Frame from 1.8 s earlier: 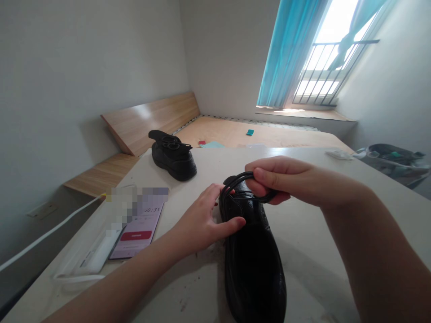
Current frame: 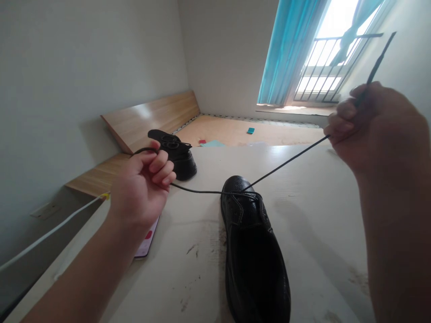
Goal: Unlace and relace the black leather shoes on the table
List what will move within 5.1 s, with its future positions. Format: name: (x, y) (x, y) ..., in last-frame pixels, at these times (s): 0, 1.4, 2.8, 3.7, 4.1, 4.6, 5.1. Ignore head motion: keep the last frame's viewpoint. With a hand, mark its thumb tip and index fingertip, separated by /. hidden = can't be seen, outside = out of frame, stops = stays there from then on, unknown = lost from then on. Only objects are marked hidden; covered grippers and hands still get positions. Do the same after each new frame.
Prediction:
black leather shoe: (255, 247) (255, 247) (261, 247) (261, 252) (261, 252) (263, 253) (264, 255)
black shoelace: (241, 191) (247, 196) (244, 195) (243, 196) (243, 196) (244, 196) (248, 199)
left hand: (157, 156)/(150, 155) (214, 196)/(205, 210) (227, 201)/(224, 207) (228, 207)/(227, 214) (228, 207)/(225, 216) (221, 208)/(215, 223) (226, 206)/(217, 220)
right hand: (351, 91)/(366, 95) (271, 200)/(270, 206) (277, 214)/(261, 207) (275, 214)/(266, 211) (275, 214)/(262, 207) (273, 210)/(266, 214) (290, 198)/(281, 199)

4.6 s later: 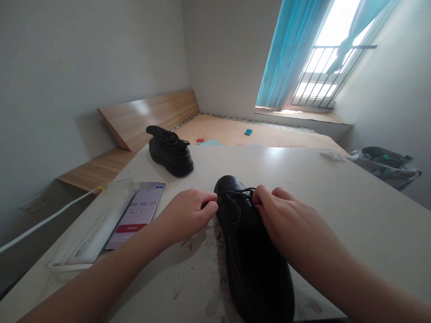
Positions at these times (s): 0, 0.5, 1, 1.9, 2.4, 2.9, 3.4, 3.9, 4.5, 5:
black leather shoe: (253, 244) (255, 246) (255, 246) (254, 245) (254, 245) (256, 247) (256, 248) (253, 251) (251, 254) (250, 252)
black shoelace: (238, 192) (241, 194) (233, 192) (233, 192) (238, 192) (243, 196) (251, 201) (255, 209) (255, 199) (249, 203)
left hand: (216, 203)/(209, 216) (220, 201)/(211, 213) (221, 202)/(209, 214) (225, 205)/(215, 215) (226, 205)/(216, 213) (217, 205)/(223, 193) (228, 211)/(234, 196) (242, 232)/(242, 223) (233, 214)/(229, 234) (173, 159)/(172, 169)
right hand: (265, 206)/(258, 209) (279, 191)/(271, 192) (245, 207)/(234, 202) (240, 210)/(230, 209) (252, 188)/(249, 194) unknown

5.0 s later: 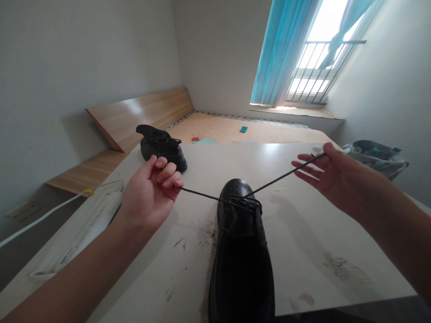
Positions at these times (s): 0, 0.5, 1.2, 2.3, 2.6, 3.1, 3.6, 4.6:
left hand: (161, 158)/(159, 168) (212, 198)/(198, 213) (223, 214)/(218, 226) (212, 222)/(224, 219) (212, 222)/(219, 226) (218, 218)/(223, 222) (218, 220)/(221, 224) (218, 220)/(219, 224)
right hand: (319, 143)/(318, 162) (313, 158)/(301, 147) (272, 221)/(276, 235) (268, 231)/(254, 226) (272, 231)/(258, 228) (264, 224)/(256, 223) (265, 217)/(254, 218) (255, 221)/(252, 216)

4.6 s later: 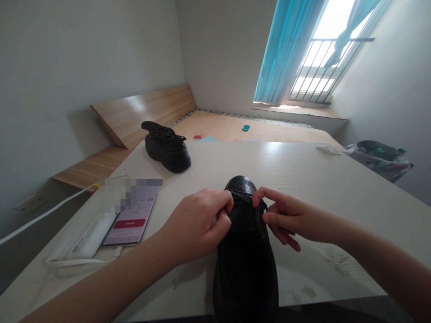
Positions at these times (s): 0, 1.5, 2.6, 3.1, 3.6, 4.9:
black leather shoe: (246, 248) (245, 248) (246, 249) (246, 250) (244, 246) (245, 233)
black shoelace: (244, 198) (240, 203) hidden hidden (245, 200) (246, 171)
left hand: (224, 214)/(225, 218) (238, 218)/(237, 220) (238, 233)/(245, 199) (237, 241)/(254, 195) (243, 218)/(231, 213) (233, 155)/(239, 171)
right hand: (259, 216)/(256, 212) (245, 215)/(241, 222) unknown

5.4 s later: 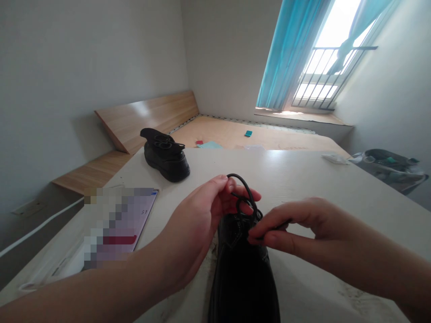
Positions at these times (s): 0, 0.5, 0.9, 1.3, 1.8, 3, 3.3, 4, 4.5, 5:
black shoelace: (245, 205) (256, 207) (257, 206) (256, 207) (258, 207) (240, 215) (235, 213) (234, 206) stops
left hand: (227, 177)/(238, 198) (244, 187)/(241, 215) (246, 189)/(246, 215) (244, 189)/(240, 218) (231, 180)/(246, 219) (226, 209)/(229, 232) (217, 207)/(214, 228) (232, 199)/(236, 205) (235, 199)/(229, 200) (232, 200)/(230, 197)
right hand: (261, 235)/(253, 241) (248, 218)/(264, 220) (242, 216)/(250, 226) (251, 211)/(239, 204) (288, 181)/(286, 189) (252, 227)/(256, 240) (255, 218)/(264, 233) (238, 205)/(234, 207) (234, 204)/(230, 202) (238, 209)/(237, 214)

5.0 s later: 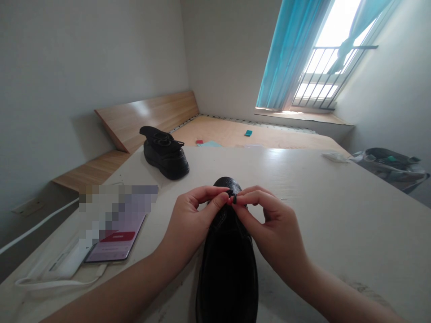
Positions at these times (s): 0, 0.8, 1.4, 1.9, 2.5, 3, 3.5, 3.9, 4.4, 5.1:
black shoelace: (231, 198) (231, 203) (231, 201) (235, 205) (232, 201) (230, 204) (234, 205) (230, 204) (231, 207) (232, 209)
left hand: (231, 195)/(229, 192) (233, 208)/(238, 201) (231, 201)/(232, 199) (235, 203)/(235, 202) (234, 198)/(232, 200) (226, 206)/(233, 203) (223, 208)/(240, 207) (225, 206)/(234, 203) (219, 210)/(223, 210) (215, 209)/(221, 208)

